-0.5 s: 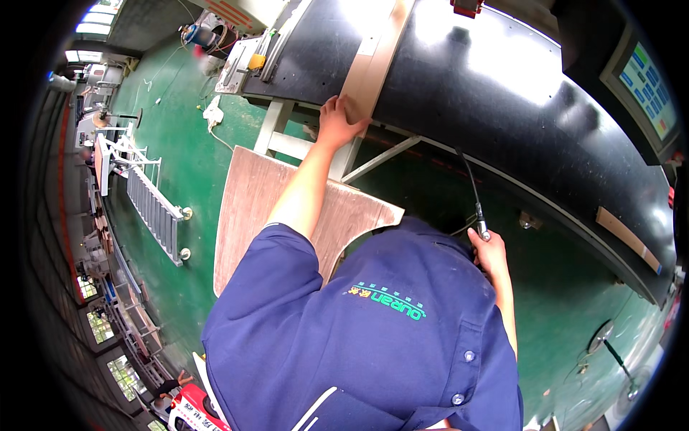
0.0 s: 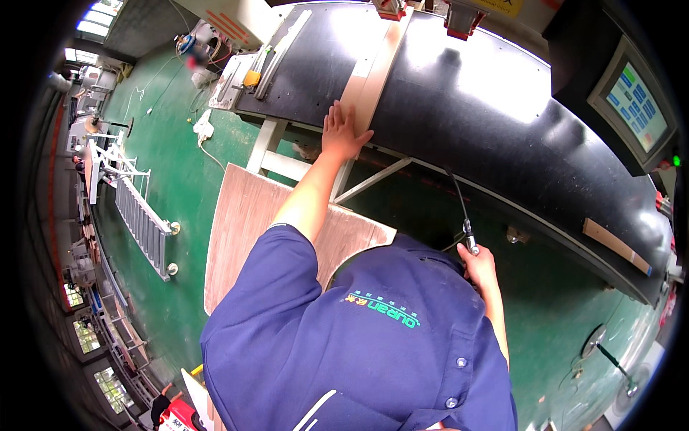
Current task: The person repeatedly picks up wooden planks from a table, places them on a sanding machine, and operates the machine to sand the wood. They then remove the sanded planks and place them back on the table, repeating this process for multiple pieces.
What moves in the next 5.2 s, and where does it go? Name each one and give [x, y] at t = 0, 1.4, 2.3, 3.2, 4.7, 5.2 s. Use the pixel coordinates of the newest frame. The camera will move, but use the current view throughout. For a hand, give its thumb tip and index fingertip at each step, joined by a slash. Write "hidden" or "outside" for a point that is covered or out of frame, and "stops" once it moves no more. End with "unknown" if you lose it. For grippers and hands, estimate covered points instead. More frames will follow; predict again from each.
left hand: [369, 133]/[349, 104] [377, 118]/[360, 90] [379, 117]/[368, 89] [385, 108]/[372, 84] [367, 111]/[358, 85] [375, 121]/[360, 100]

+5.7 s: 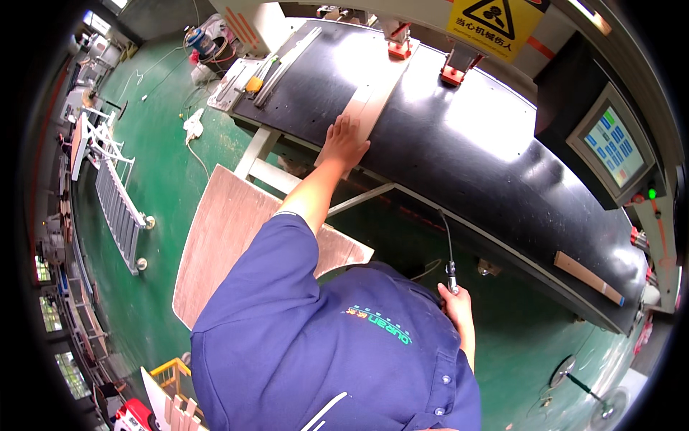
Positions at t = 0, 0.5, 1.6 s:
left hand: [365, 143]/[355, 118] [363, 142]/[352, 117] [357, 150]/[338, 125]

